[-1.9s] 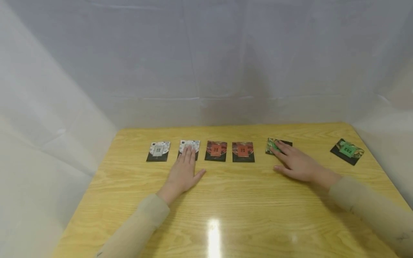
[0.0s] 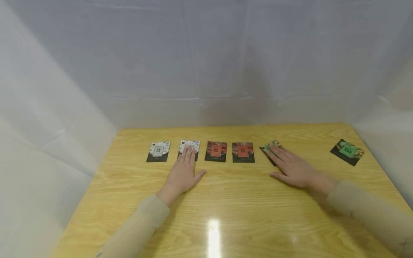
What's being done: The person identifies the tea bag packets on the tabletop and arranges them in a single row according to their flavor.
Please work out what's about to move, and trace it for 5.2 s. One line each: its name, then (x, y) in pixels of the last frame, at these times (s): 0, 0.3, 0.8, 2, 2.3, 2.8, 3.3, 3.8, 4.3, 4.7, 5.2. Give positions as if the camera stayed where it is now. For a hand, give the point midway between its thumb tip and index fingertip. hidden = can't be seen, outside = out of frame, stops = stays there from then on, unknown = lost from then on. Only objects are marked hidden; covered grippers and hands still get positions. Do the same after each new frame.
green tea bag packet: (347, 152) (347, 152) (347, 152) (347, 152) (347, 152) (347, 152) (347, 152) (347, 151) (345, 152) (339, 150) (322, 148)
right hand: (260, 161) (256, 157) (252, 155) (254, 152) (263, 145) (292, 139) (316, 141) (322, 148) (319, 149) (314, 150) (298, 151)

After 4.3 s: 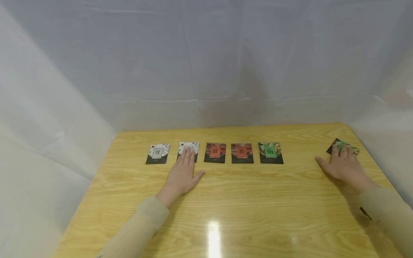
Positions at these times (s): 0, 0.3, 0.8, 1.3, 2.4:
green tea bag packet: (343, 151) (336, 149) (319, 148) (308, 149) hidden
right hand: (317, 149) (312, 150) (297, 151) (287, 155) unknown

